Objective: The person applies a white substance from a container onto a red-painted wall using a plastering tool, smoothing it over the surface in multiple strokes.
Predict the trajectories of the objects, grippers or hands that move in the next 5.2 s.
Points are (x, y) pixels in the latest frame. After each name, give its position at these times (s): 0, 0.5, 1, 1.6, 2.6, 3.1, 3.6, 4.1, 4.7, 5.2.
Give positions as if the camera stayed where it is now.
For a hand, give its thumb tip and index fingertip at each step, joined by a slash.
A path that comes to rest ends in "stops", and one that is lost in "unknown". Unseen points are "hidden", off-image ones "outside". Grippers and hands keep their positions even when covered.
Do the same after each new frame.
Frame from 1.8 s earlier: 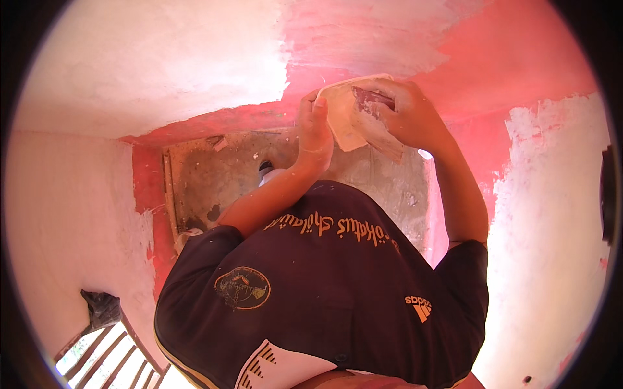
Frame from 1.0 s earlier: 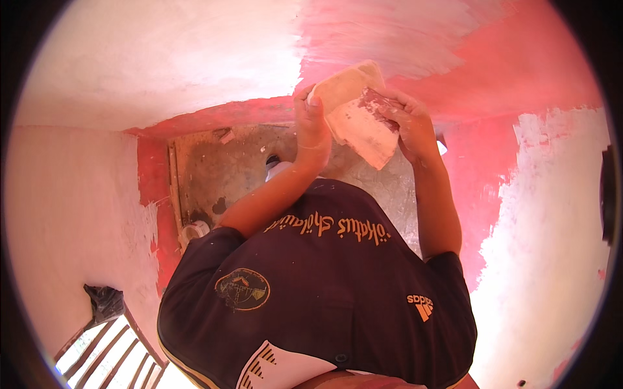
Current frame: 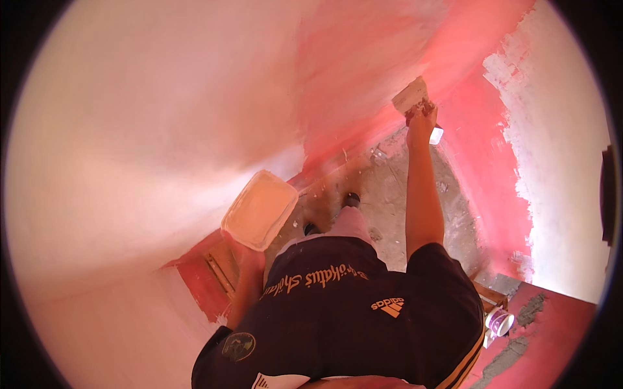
rectangular plastic tub of plaster: (260, 210) (250, 208) (248, 210) (245, 213) (253, 210) (226, 215) (218, 218) (230, 213) (226, 222) (231, 215)
plaster-coated flat scraper: (413, 99) (320, 150) (303, 141) (322, 120) (439, 65) (436, 75) (339, 125) (295, 147) (339, 116) (423, 91)
left hand: (233, 227)/(249, 207) (220, 227)/(230, 209) (221, 228)/(232, 208) (221, 226)/(223, 212) (211, 224)/(224, 206) (192, 234)/(205, 216) (184, 237)/(197, 214) (199, 229)/(207, 211) (194, 235)/(207, 214) (207, 228)/(207, 214)
right hand: (415, 107)/(421, 99) (332, 149)/(333, 139) (320, 151)/(321, 137) (325, 135)/(328, 126) (433, 71)/(423, 73) (433, 83)/(422, 81) (357, 130)/(358, 120) (309, 161)/(306, 155) (344, 131)/(344, 124) (407, 100)/(406, 98)

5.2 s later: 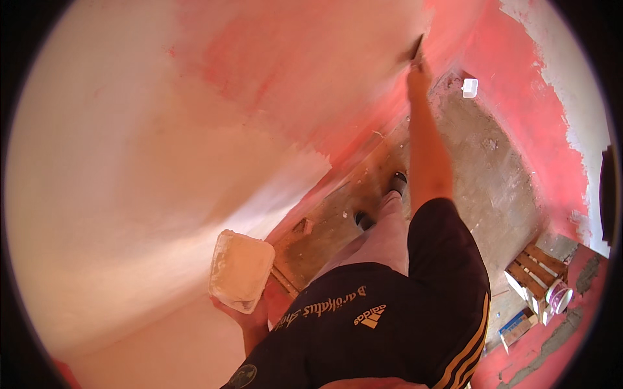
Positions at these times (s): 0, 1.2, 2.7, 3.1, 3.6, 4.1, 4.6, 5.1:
rectangular plastic tub of plaster: (241, 271) (238, 274) (250, 261) (274, 253) (369, 213) (445, 179) (443, 181) (449, 181)
plaster-coated flat scraper: (419, 51) (401, 50) outside (302, 155) (437, 172) (477, 185) (476, 206) (460, 187)
left hand: (220, 293)/(220, 275) (230, 294)/(221, 275) (246, 277)/(238, 258) (242, 270)/(249, 246) (312, 243)/(324, 212) (394, 190)/(409, 163) (389, 196)/(405, 167) (400, 182)/(422, 160)
right hand: (404, 68)/(403, 65) (419, 54)/(407, 56) (369, 22)/(370, 9) (328, 159)/(321, 140) (472, 166)/(466, 147) (491, 180)/(478, 182) (487, 201)/(476, 204) (474, 187)/(453, 182)

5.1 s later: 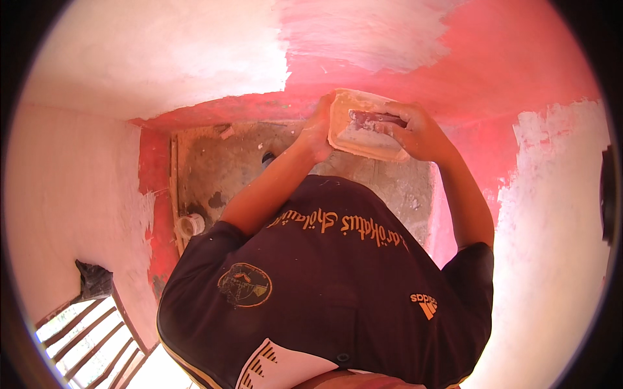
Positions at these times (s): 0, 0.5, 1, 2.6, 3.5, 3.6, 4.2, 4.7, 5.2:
rectangular plastic tub of plaster: (368, 126) (361, 124) (336, 115) (212, 84) (206, 78) (205, 78) (206, 75) (205, 76) (210, 78)
plaster-coated flat scraper: (372, 119) (398, 85) (402, 99) (289, 90) (297, 77) (292, 84) (288, 89) (279, 79) (301, 73)
left hand: (336, 90)/(362, 98) (336, 94)/(359, 99) (301, 94)/(323, 93) (185, 61)/(210, 64) (189, 58)/(205, 61) (184, 58)/(204, 60) (182, 53)/(206, 55) (180, 54)/(203, 56) (184, 55)/(208, 58)
right hand: (382, 127)/(370, 112) (417, 84)/(412, 70) (413, 107)/(413, 96) (293, 99)/(299, 93) (300, 84)/(303, 81) (289, 91)/(293, 86) (292, 95)/(297, 88) (292, 85)/(293, 83) (315, 84)/(315, 82)

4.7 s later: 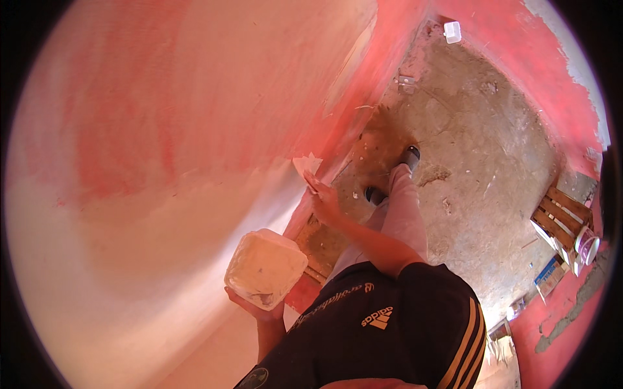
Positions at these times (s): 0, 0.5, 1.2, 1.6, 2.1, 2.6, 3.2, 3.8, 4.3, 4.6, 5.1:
plaster-coated flat scraper: (308, 170) (313, 142) (323, 173) (369, 42) (375, 48) (347, 100) (300, 169) (318, 177) (308, 195) (384, 38) (376, 74)
right hand: (322, 161)/(320, 155) (335, 134)/(332, 131) (336, 155)/(333, 147) (372, 60)/(371, 54) (379, 70)/(374, 66) (351, 135)/(343, 122) (314, 179)/(309, 164) (327, 177)/(324, 169) (323, 180)/(318, 175) (387, 51)/(385, 46) (380, 87)/(375, 87)

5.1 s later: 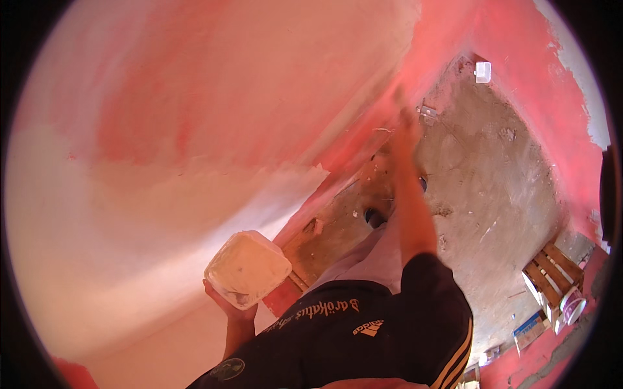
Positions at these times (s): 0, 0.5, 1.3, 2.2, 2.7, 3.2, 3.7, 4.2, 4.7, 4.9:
plaster-coated flat scraper: (401, 99) (319, 189) (363, 150) (410, 80) (365, 149) (369, 112) (437, 49) (405, 78) (327, 174) (419, 60)
left hand: (216, 277)/(222, 257) (205, 278)/(225, 254) (210, 279)/(229, 257) (231, 279)/(227, 257) (208, 278)/(232, 253) (215, 281)/(237, 256) (218, 276)/(243, 252) (212, 281)/(236, 257) (207, 278)/(233, 253) (215, 278)/(231, 255)
right hand: (403, 113)/(398, 112) (330, 183)/(326, 178) (365, 152)/(365, 145) (407, 97)/(405, 93) (370, 158)/(370, 145) (373, 122)/(373, 116) (431, 62)/(429, 57) (400, 99)/(394, 95) (349, 170)/(346, 159) (416, 77)/(413, 76)

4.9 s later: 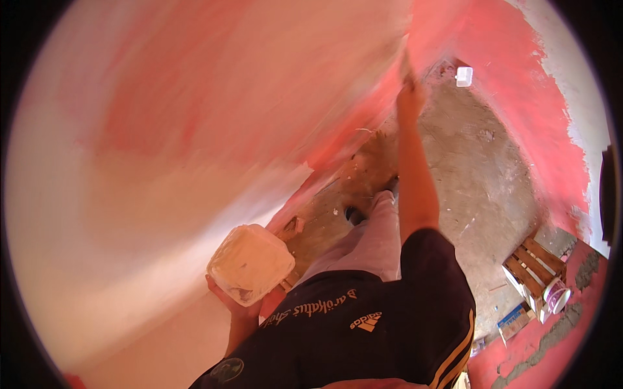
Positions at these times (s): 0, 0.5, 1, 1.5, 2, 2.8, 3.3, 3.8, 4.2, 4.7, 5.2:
rectangular plastic tub of plaster: (250, 265) (238, 264) (261, 239) (337, 221) (425, 228) (446, 228) (449, 230) (412, 238) (359, 233) (355, 213) (399, 199)
plaster-coated flat scraper: (407, 66) (302, 175) (389, 146) (380, 231) (416, 239) (450, 256) (456, 257) (412, 269) (351, 268) (340, 242) (402, 204)
left hand: (215, 270)/(229, 247) (208, 279)/(219, 256) (223, 253)/(236, 230) (270, 230)/(299, 200) (362, 224)/(397, 190) (382, 246)/(408, 202) (384, 241)/(413, 200) (347, 239)/(379, 209) (308, 222)/(334, 208) (292, 203)/(330, 186) (338, 183)/(375, 173)
right hand: (404, 81)/(401, 80) (312, 190)/(311, 178) (418, 150)/(418, 135) (415, 235)/(410, 212) (452, 230)/(420, 231) (475, 244)/(459, 256) (478, 248)/(453, 253) (427, 263)/(406, 263) (364, 266)/(337, 262) (345, 240)/(318, 226) (400, 196)/(372, 181)

